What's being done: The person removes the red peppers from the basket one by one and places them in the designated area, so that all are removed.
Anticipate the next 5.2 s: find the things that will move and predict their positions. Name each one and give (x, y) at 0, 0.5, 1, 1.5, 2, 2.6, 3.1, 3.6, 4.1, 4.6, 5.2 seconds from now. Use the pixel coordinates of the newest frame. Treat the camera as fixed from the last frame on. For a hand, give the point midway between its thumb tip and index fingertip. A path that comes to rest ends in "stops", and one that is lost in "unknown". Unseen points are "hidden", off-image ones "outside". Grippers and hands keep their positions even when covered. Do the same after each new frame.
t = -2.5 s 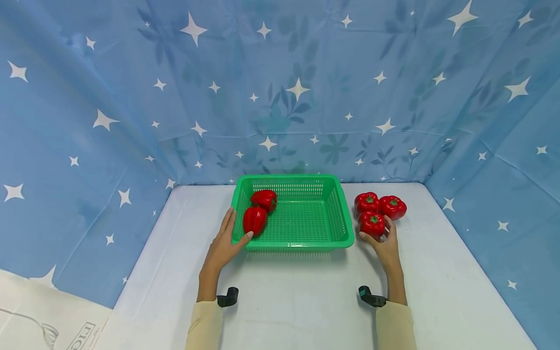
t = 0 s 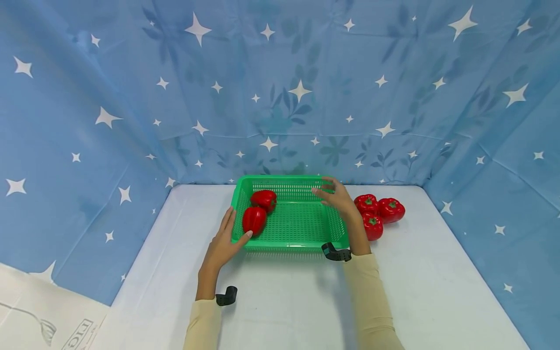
right hand: (322, 184) (281, 205) (270, 212) (267, 214) (265, 216) (261, 216) (262, 215) (263, 216) (263, 214) stops

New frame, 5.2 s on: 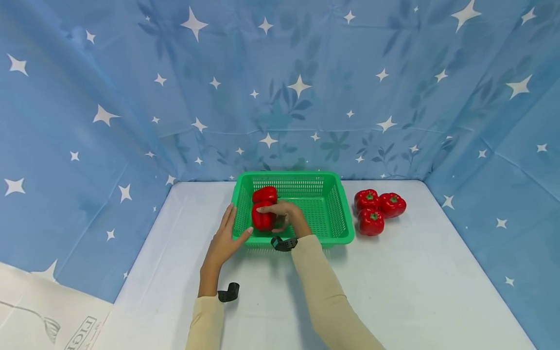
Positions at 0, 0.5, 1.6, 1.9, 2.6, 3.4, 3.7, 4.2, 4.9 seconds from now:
red bell pepper: (263, 216) (266, 216) (299, 178) (315, 168) (367, 167) (409, 198) (412, 209) (406, 219) (402, 225)
right hand: (268, 211) (273, 209) (307, 171) (325, 164) (377, 165) (417, 199) (421, 209) (415, 220) (411, 225)

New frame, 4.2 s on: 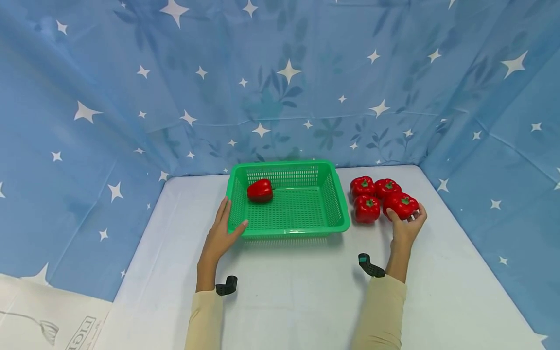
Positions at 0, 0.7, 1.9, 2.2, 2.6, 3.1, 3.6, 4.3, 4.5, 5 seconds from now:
right hand: (411, 207) (407, 211) (406, 212) (410, 211) (418, 205) (404, 184) (355, 165) (291, 177) (283, 180) (275, 182)

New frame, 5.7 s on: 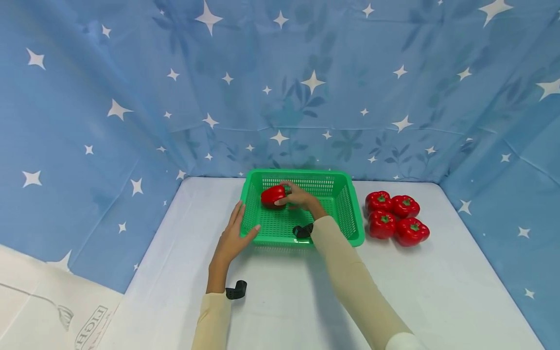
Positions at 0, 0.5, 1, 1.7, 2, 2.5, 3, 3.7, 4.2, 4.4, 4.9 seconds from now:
red bell pepper: (274, 196) (274, 197) (274, 198) (277, 195) (280, 189) (285, 184) (288, 179) (300, 177) (311, 180) (314, 180) (331, 187)
right hand: (282, 193) (282, 194) (283, 194) (285, 191) (288, 185) (294, 179) (299, 174) (305, 169) (317, 172) (321, 174) (338, 179)

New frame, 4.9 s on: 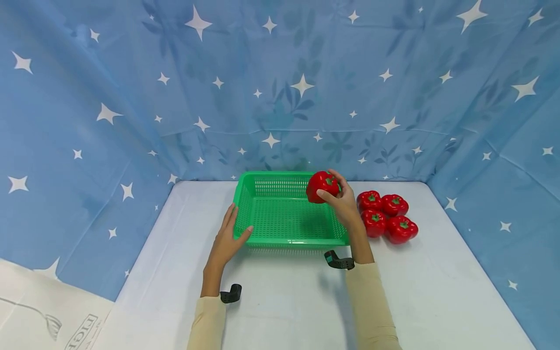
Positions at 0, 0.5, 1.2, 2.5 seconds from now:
red bell pepper: (322, 188) (352, 202) (387, 223) (381, 244)
right hand: (329, 180) (358, 196) (392, 221) (387, 242)

